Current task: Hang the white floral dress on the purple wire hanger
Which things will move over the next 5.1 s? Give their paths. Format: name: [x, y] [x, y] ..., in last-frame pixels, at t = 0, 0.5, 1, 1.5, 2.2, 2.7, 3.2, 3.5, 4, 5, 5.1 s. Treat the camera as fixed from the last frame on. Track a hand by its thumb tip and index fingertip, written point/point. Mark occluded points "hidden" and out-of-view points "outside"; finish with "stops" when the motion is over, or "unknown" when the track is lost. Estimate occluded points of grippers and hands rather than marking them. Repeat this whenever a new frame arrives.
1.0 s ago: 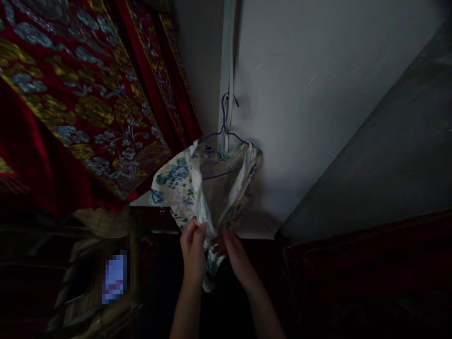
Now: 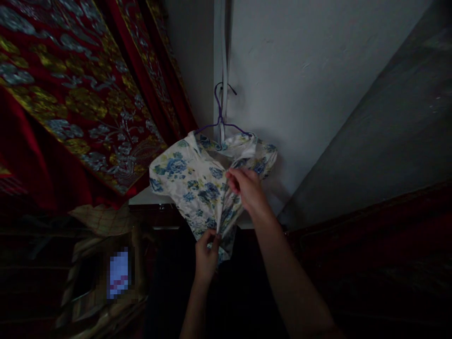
white floral dress: [212, 193] [215, 193] [207, 193] [228, 208] [239, 230] [237, 230] [213, 220] [214, 210] [215, 209] [220, 194] [226, 191]
left hand: [220, 234]/[220, 240] [213, 178]/[205, 155] [119, 157]/[136, 159] [195, 217]/[197, 222] [217, 227]/[230, 202] [220, 249]/[222, 253] [172, 225]/[174, 230] [160, 175]/[164, 184] [178, 155]/[190, 146] [177, 140]/[177, 147] [175, 136]/[175, 150]
right hand: [227, 168]/[227, 179] [227, 155]/[225, 168] [213, 204]/[216, 217] [227, 239]/[233, 253] [227, 271]/[220, 228] [253, 189]/[248, 176] [243, 174]/[243, 179] [246, 173]/[248, 178] [257, 169]/[253, 156] [296, 142]/[277, 145] [315, 131]/[289, 138]

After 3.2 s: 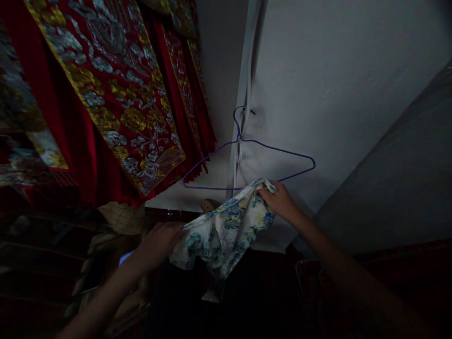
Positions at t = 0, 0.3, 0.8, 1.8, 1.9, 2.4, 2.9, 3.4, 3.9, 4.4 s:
white floral dress: [225, 234] [227, 223] [228, 222] [234, 207] [240, 205] [200, 259] [225, 214] [222, 218] [223, 216] [231, 210]
purple wire hanger: [242, 158] [242, 158] [242, 158] [242, 158] [242, 158] [195, 181] [269, 161] [246, 156] [250, 156] [246, 154]
left hand: [184, 232]/[185, 237] [181, 182]/[182, 191] [197, 165]/[209, 158] [199, 152]/[198, 158] [198, 149]/[195, 161] [219, 142]/[227, 167] [211, 181]/[221, 201] [205, 236]/[199, 224] [218, 251]/[215, 239] [251, 256]/[248, 244]
right hand: [258, 190]/[259, 195] [262, 189]/[263, 195] [274, 187]/[271, 173] [317, 164]/[296, 165] [339, 156]/[309, 159] [238, 217]/[243, 173] [286, 202]/[304, 169] [271, 221]/[279, 194] [244, 247]/[241, 252] [257, 251]/[255, 261]

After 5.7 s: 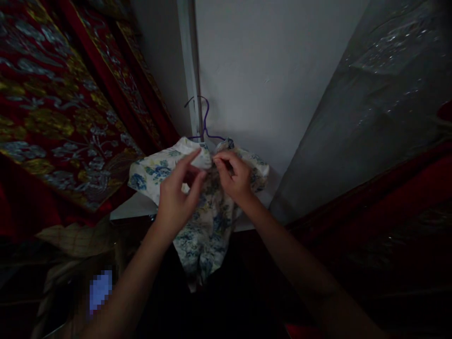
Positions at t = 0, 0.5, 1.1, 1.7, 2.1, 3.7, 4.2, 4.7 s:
white floral dress: [201, 207] [192, 199] [203, 219] [216, 252] [190, 231] [213, 206] [211, 203] [213, 194]
purple wire hanger: [206, 141] [206, 141] [206, 141] [206, 141] [206, 141] [206, 141] [206, 141] [211, 129]
left hand: [207, 178]/[207, 159] [146, 126]/[150, 134] [168, 203]/[171, 209] [209, 208]/[212, 230] [195, 198]/[195, 201] [152, 153]/[156, 154] [151, 157]/[153, 164] [142, 136]/[140, 130]
right hand: [217, 161]/[212, 163] [202, 194]/[199, 197] [200, 227]/[199, 228] [221, 211]/[220, 212] [202, 173]/[201, 178] [260, 156]/[262, 155] unknown

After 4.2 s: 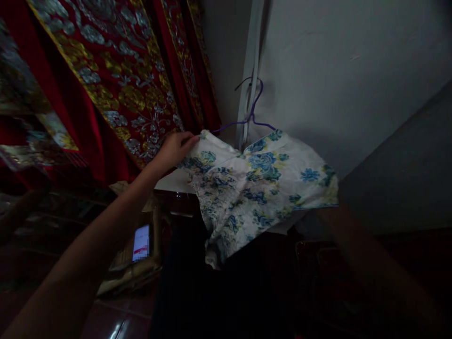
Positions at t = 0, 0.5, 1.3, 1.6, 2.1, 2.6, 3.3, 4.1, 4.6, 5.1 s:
white floral dress: [246, 193] [255, 184] [206, 223] [222, 197] [233, 180] [243, 195] [241, 191] [240, 183] [237, 191] [237, 188]
purple wire hanger: [249, 132] [264, 114] [210, 178] [224, 127] [234, 111] [243, 132] stops
left hand: [197, 137]/[196, 145] [193, 116]/[192, 110] [210, 160]/[204, 173] [195, 125]/[195, 119] [232, 185]/[240, 175] [240, 213]/[239, 214] [238, 233]/[231, 223] [254, 215]/[253, 203] [240, 128]/[239, 131] [195, 187]/[193, 189]

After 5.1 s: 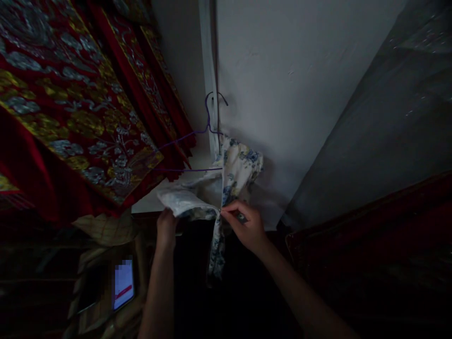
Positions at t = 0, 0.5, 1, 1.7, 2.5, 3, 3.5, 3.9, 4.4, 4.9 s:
white floral dress: [219, 198] [226, 226] [237, 246] [219, 217] [228, 199] [223, 197] [227, 196] [219, 191] [167, 267] [206, 192]
purple wire hanger: [209, 145] [209, 145] [209, 145] [209, 145] [209, 145] [209, 145] [209, 145] [163, 153] [181, 191] [222, 130]
left hand: [177, 205]/[176, 208] [241, 238]/[247, 228] [221, 247]/[225, 239] [165, 190]/[172, 183] [165, 150]/[167, 145] [171, 153]/[175, 157] [184, 160]/[185, 167] [170, 159]/[167, 166] [211, 172]/[213, 155] [195, 196]/[196, 187]
right hand: [223, 211]/[221, 214] [242, 213]/[221, 224] [227, 226]/[235, 230] [248, 178]/[254, 181] [280, 150]/[279, 159] unknown

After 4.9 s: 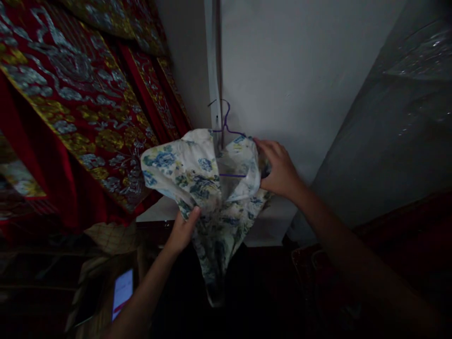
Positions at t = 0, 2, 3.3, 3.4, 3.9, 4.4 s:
white floral dress: [210, 202] [236, 248] [244, 245] [243, 239] [230, 219] [248, 218]
purple wire hanger: [226, 146] [230, 158] stops
right hand: [249, 175]/[253, 140] [249, 244]/[248, 252] [267, 252]/[264, 261] [255, 246]/[252, 256] [240, 212]/[239, 217] [237, 170]/[235, 175]

